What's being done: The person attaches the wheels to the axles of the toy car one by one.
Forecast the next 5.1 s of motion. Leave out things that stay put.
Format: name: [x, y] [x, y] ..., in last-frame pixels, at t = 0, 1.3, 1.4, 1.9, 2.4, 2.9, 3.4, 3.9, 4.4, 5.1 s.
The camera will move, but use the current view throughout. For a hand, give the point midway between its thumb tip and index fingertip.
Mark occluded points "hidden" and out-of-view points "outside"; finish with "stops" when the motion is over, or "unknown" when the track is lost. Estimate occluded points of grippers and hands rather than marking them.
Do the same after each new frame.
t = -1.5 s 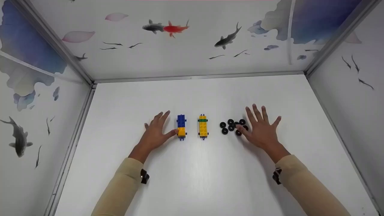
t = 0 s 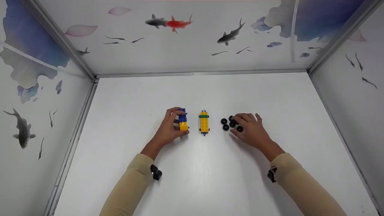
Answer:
blue and yellow toy car: [183, 121] [191, 121] [191, 121] [195, 124] [198, 125] [201, 125] stops
black toy wheel: [226, 127] [226, 128] [226, 128] [224, 120] [215, 118] [210, 116] stops
left hand: [190, 123] [194, 120] [194, 120] [198, 122] [200, 124] stops
right hand: [234, 124] [228, 131] [227, 130] [224, 122] [216, 120] [211, 118] stops

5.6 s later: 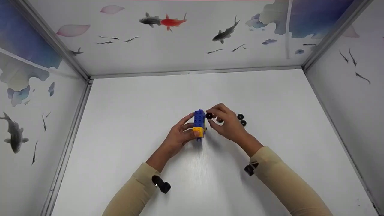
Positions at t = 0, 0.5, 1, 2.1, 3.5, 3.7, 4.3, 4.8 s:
right hand: [210, 117] [211, 118] [209, 119] [209, 121] [210, 121] [210, 121] [231, 120] [241, 122]

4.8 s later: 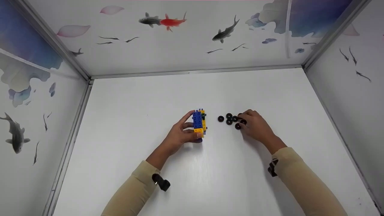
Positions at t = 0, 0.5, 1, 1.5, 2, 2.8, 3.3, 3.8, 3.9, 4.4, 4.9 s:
black toy wheel: [244, 122] [244, 122] [243, 120] [232, 119] [223, 120] [220, 121] [219, 121] [214, 124] [213, 125] [209, 130] [209, 130]
right hand: [241, 122] [243, 123] [242, 121] [232, 121] [224, 122] [220, 123] [218, 124] [214, 128] [213, 129] [211, 134] [210, 133]

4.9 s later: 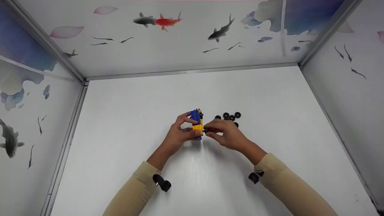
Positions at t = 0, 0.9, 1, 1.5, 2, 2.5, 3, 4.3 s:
left hand: [202, 127] [203, 127] [202, 127] [202, 127] [202, 127] [202, 127] [203, 126] [202, 117]
right hand: [207, 133] [207, 133] [206, 133] [207, 132] [206, 132] [206, 131] [206, 131] [205, 109]

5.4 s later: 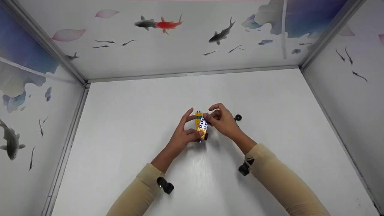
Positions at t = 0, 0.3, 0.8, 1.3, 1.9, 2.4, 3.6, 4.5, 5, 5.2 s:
black toy wheel: hidden hidden [212, 125] [211, 128] [205, 135] [200, 139] [194, 136] hidden hidden hidden
black toy wheel: [206, 136] [203, 136] [199, 134] hidden hidden [190, 127] [194, 119] hidden hidden hidden
left hand: [202, 120] [200, 120] [197, 119] [194, 116] [190, 114] [192, 113] [202, 119] stops
right hand: [209, 114] [209, 114] [209, 115] [210, 120] [207, 126] [205, 130] [204, 127] [204, 128] [206, 125] [210, 124]

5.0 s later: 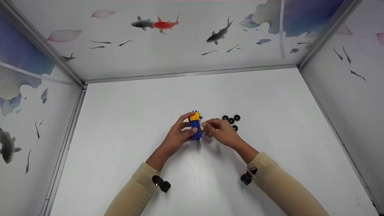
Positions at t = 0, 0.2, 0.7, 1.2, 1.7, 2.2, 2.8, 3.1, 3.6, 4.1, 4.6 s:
black toy wheel: [235, 128] [235, 128] [235, 128] [235, 128] [235, 126] [232, 122] [221, 119] [215, 117] [207, 118] stops
right hand: [205, 126] [208, 124] [221, 124] [231, 126] [235, 128] [232, 124] [222, 120] [216, 119] [209, 120] stops

